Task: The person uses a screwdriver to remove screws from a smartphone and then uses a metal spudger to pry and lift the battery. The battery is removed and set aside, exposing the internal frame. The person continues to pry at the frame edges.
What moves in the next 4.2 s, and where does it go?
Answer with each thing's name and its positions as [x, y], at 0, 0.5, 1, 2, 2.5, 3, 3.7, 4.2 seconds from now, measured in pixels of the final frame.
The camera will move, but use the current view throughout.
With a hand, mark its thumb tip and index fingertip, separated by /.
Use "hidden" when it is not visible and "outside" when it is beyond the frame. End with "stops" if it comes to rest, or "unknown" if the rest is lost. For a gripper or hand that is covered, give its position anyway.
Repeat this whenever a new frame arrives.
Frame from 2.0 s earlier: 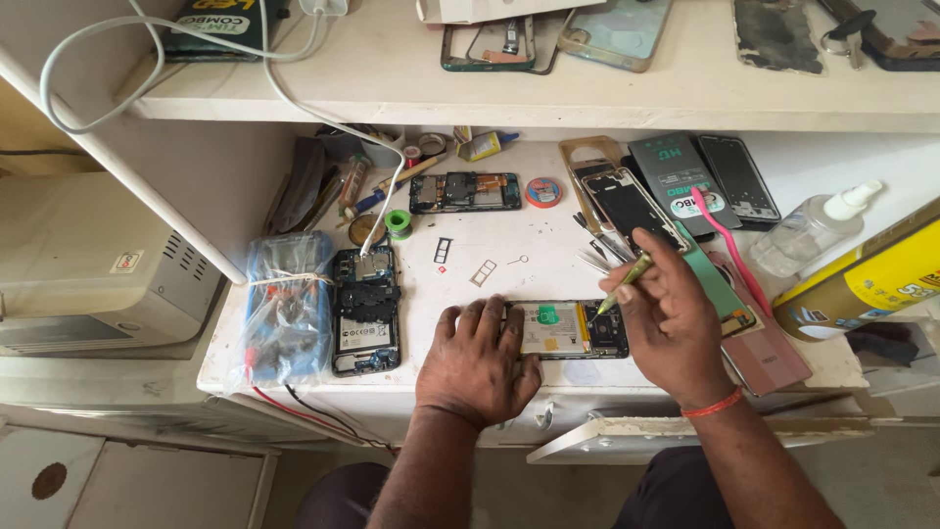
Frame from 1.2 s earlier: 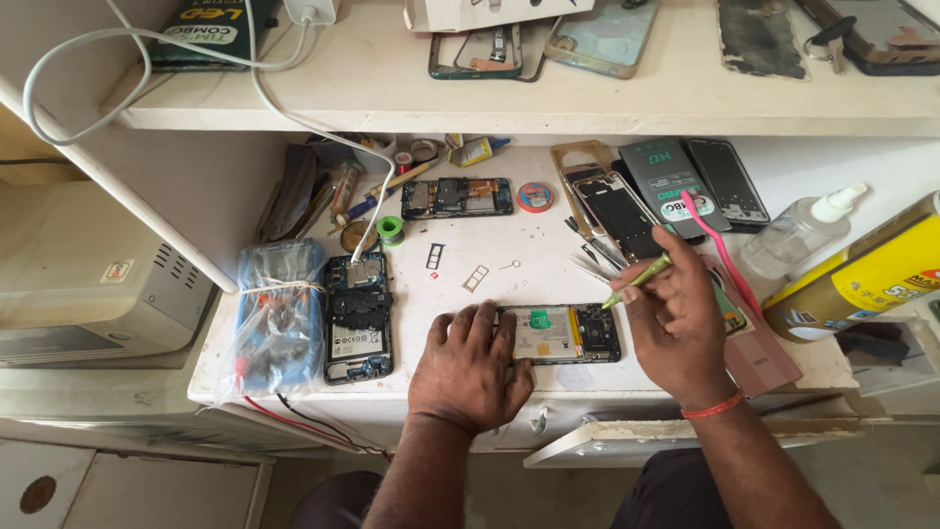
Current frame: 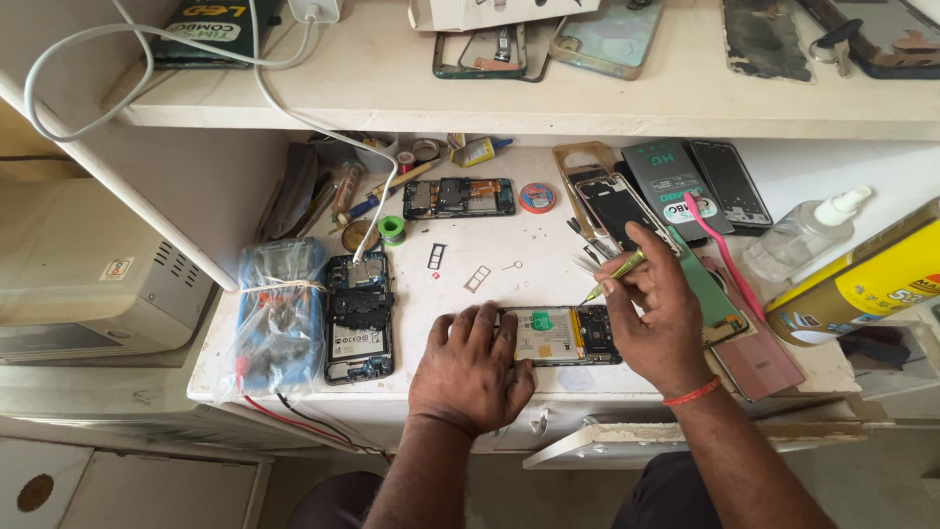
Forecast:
green precision screwdriver: [614, 275] [602, 277] [605, 278] [636, 274] [647, 277] [639, 275] stops
right hand: [606, 284]/[631, 227] [597, 291]/[601, 235] [599, 287]/[606, 234] [635, 272]/[660, 219] [640, 276]/[664, 226] [636, 279]/[651, 221] [630, 279]/[641, 223] [629, 282]/[638, 224]

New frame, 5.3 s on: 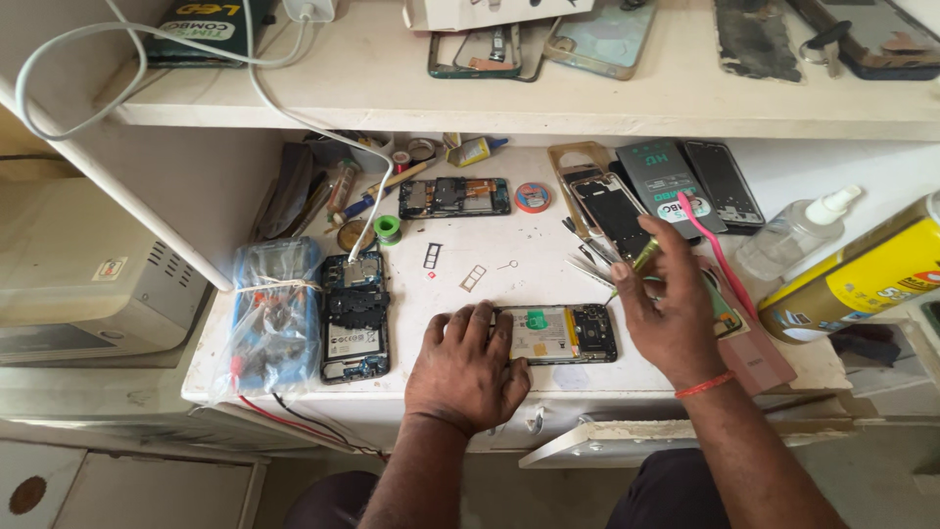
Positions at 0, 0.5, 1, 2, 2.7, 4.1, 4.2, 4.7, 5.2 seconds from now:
green precision screwdriver: [634, 267] [627, 267] [629, 267] [631, 268] [633, 266] [637, 266] [637, 266] [640, 267] [614, 295]
right hand: [620, 270]/[645, 219] [616, 273]/[625, 219] [629, 273]/[633, 221] [626, 261]/[637, 217] [621, 269]/[638, 221] [631, 264]/[646, 212] [632, 264]/[648, 213] [639, 270]/[668, 240] [623, 302]/[629, 289]

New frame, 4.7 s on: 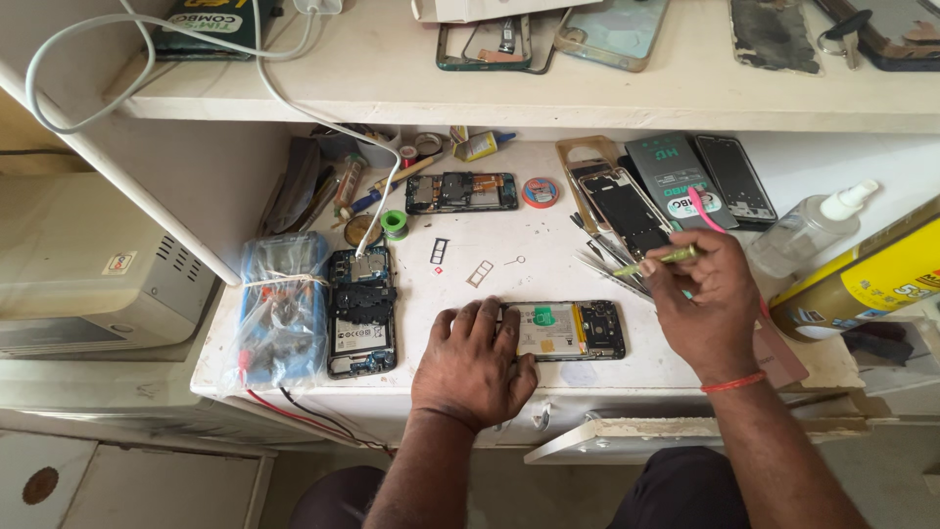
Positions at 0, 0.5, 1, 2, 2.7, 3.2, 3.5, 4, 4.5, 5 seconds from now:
green precision screwdriver: [649, 263] [618, 293] [606, 282] stops
opened smartphone with green-stickered silver battery: [549, 331] [551, 330] [552, 330] [552, 330] [551, 333] [551, 333] [552, 332] [551, 330] [549, 325] [523, 308]
right hand: [648, 266]/[677, 236] [631, 298]/[637, 285] [588, 333]/[603, 308] [573, 332]/[601, 312] [598, 305]/[602, 304] [582, 301]/[602, 300] [583, 302]/[603, 300] [624, 328]/[586, 318] [599, 381]/[581, 335] [542, 386]/[552, 320]

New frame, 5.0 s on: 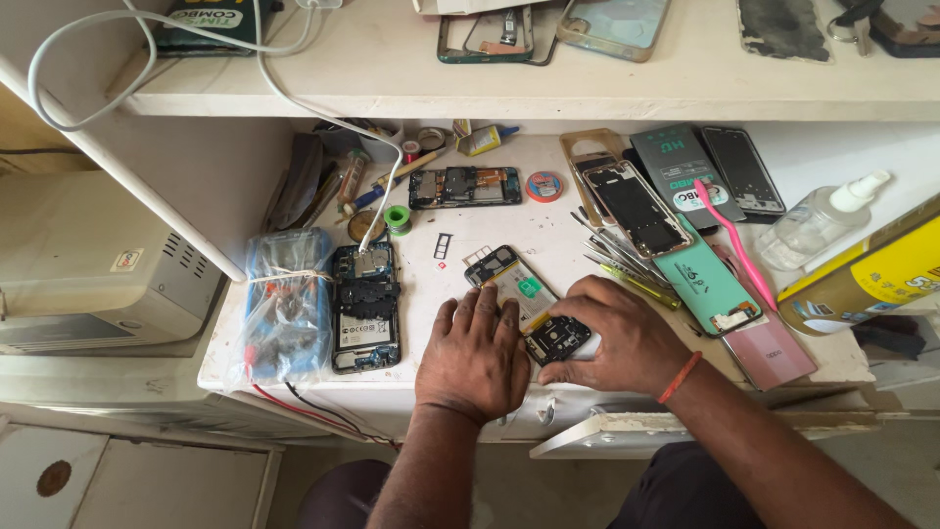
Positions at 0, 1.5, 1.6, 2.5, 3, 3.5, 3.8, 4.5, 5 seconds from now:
green precision screwdriver: [640, 285] [640, 285] [640, 285] [640, 285] [640, 285] [640, 285] [640, 285] [630, 281] [664, 297]
left hand: [519, 343]/[506, 297] [558, 369]/[530, 303] [556, 368]/[532, 305] [554, 367]/[527, 305] [554, 367]/[527, 305] [552, 368]/[524, 307] stops
right hand: [547, 380]/[556, 315] [547, 306]/[553, 303] [550, 302]/[555, 302] [541, 279]/[565, 307] [541, 276]/[565, 310] [550, 274]/[555, 294] [632, 251]/[629, 247] [638, 298]/[653, 299] [637, 309]/[651, 293]

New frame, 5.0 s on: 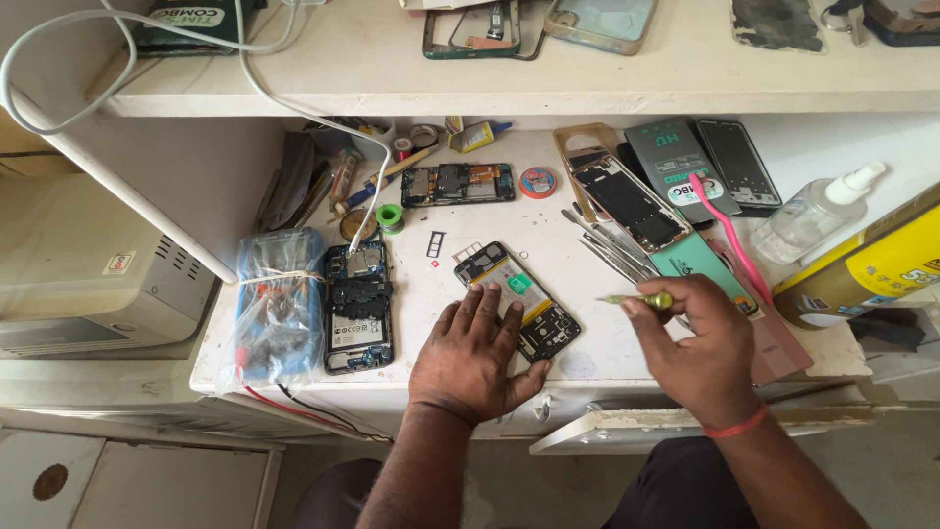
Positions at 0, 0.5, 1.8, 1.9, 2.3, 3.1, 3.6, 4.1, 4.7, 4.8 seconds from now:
green precision screwdriver: [643, 300] [615, 305] [593, 306] [592, 305] [581, 305] [589, 301] [594, 296] stops
right hand: [632, 306]/[646, 289] [616, 303]/[630, 260] [583, 318]/[592, 271] [583, 319]/[590, 274] [586, 318]/[575, 266] [579, 312]/[585, 252] [586, 314]/[600, 249] [595, 303]/[600, 243] [593, 304]/[602, 240] [587, 308]/[603, 246]

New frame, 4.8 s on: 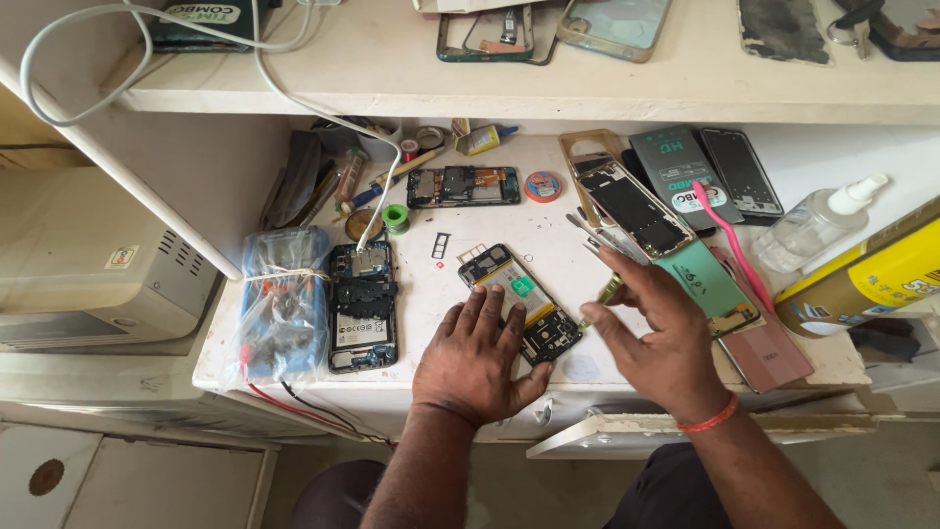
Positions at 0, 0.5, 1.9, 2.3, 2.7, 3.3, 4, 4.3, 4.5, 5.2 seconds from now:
green precision screwdriver: [604, 297] [602, 299] [627, 294] [613, 289] [622, 290] [622, 290] hidden hidden hidden hidden
right hand: [590, 312]/[607, 251] [603, 308]/[612, 246] [629, 299]/[654, 251] [619, 298]/[627, 286] [545, 331]/[533, 313] [532, 313]/[543, 310] [555, 320]/[548, 316] [556, 316]/[550, 313] [555, 320]/[550, 315] [563, 314]/[555, 312]

